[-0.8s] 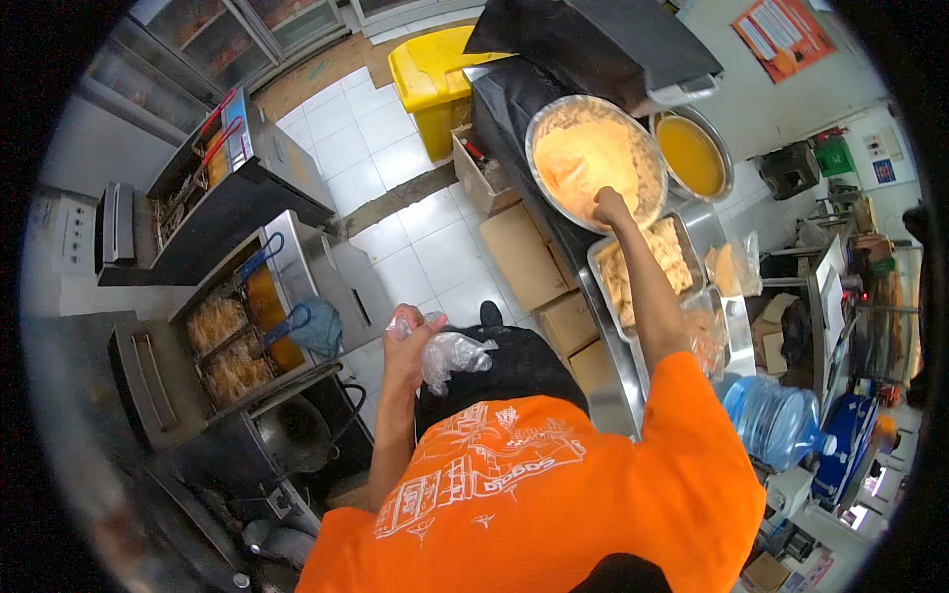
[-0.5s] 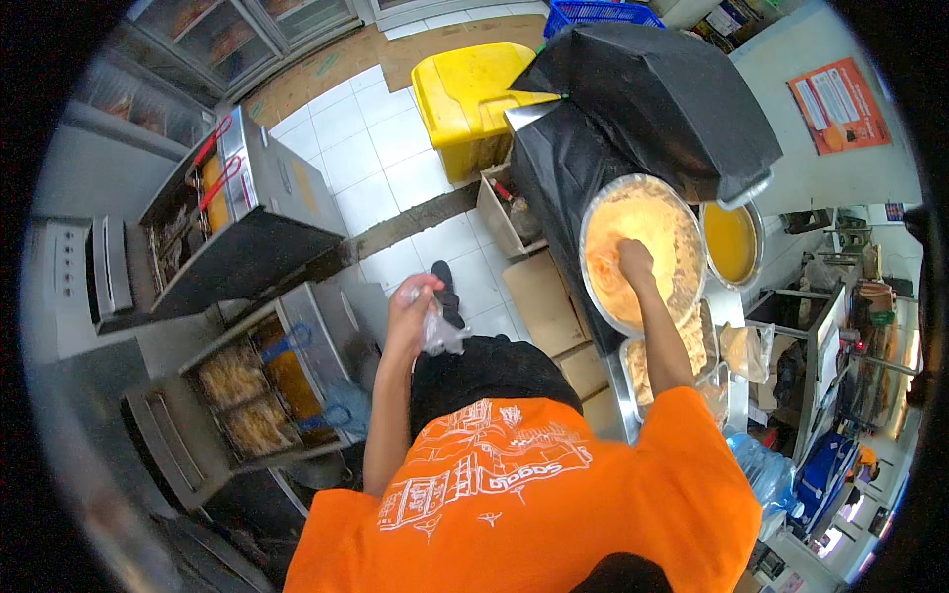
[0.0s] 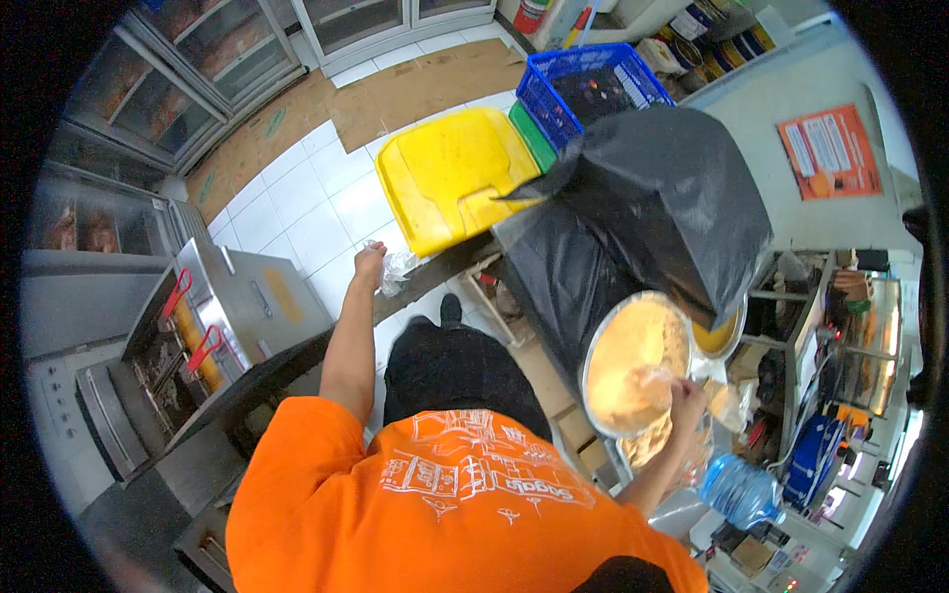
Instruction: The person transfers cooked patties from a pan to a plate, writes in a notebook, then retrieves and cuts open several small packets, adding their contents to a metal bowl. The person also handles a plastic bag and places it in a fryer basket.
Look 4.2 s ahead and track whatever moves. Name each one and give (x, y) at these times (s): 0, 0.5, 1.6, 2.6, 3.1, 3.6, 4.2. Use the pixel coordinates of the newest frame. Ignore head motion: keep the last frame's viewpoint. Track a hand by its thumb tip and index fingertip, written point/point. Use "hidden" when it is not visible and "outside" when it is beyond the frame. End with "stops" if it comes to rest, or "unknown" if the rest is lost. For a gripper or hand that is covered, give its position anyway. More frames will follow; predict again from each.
clear plastic gloves: (393, 270) (404, 232) (435, 335) (392, 518) (391, 518) (396, 508) outside
flour-coated plastic glove: (651, 385) (644, 175) hidden hidden hidden hidden hidden
yellow bin lid: (455, 178) (452, 167) (419, 172) (361, 356) hidden hidden hidden
blue-handled fryer basket: (308, 540) (308, 540) (308, 540) (312, 548) (310, 552) (313, 552) (324, 559)
blue-handled fryer basket: (271, 507) (271, 507) (271, 507) (274, 518) (274, 517) (276, 516) (290, 530)
left hand: (387, 246)/(384, 241) (403, 213)/(411, 209) (415, 302)/(411, 293) (357, 529)/(365, 523) (354, 528)/(365, 521) (362, 525)/(374, 518) outside
right hand: (676, 385)/(678, 381) (695, 156)/(694, 155) (273, 271)/(262, 277) (313, 509)/(318, 504) (319, 505)/(323, 501) (317, 495)/(320, 490) outside

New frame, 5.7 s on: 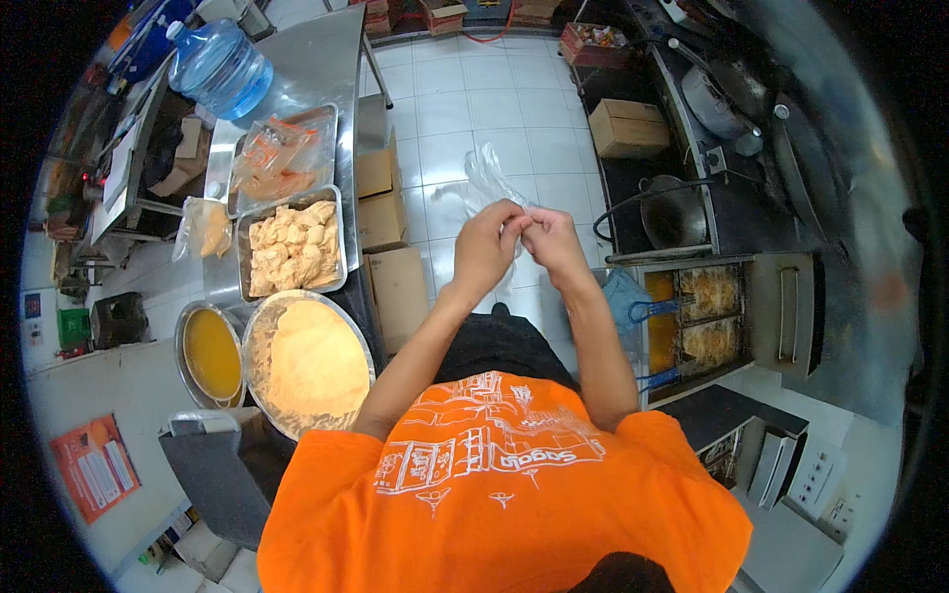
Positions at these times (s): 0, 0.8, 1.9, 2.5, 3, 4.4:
clear plastic gloves: (489, 190) (535, 184) (533, 170) (475, 217) (522, 203) (550, 187)
left hand: (523, 222)/(516, 220) (534, 199)/(530, 197) (541, 197)/(540, 194) (474, 191)/(472, 167) (488, 210)/(488, 188) (549, 230)/(555, 217)
right hand: (521, 224)/(516, 202) (528, 200)/(524, 186) (567, 126)/(522, 115) (517, 178)/(510, 185) (576, 183)/(578, 175) (562, 188)/(565, 188)

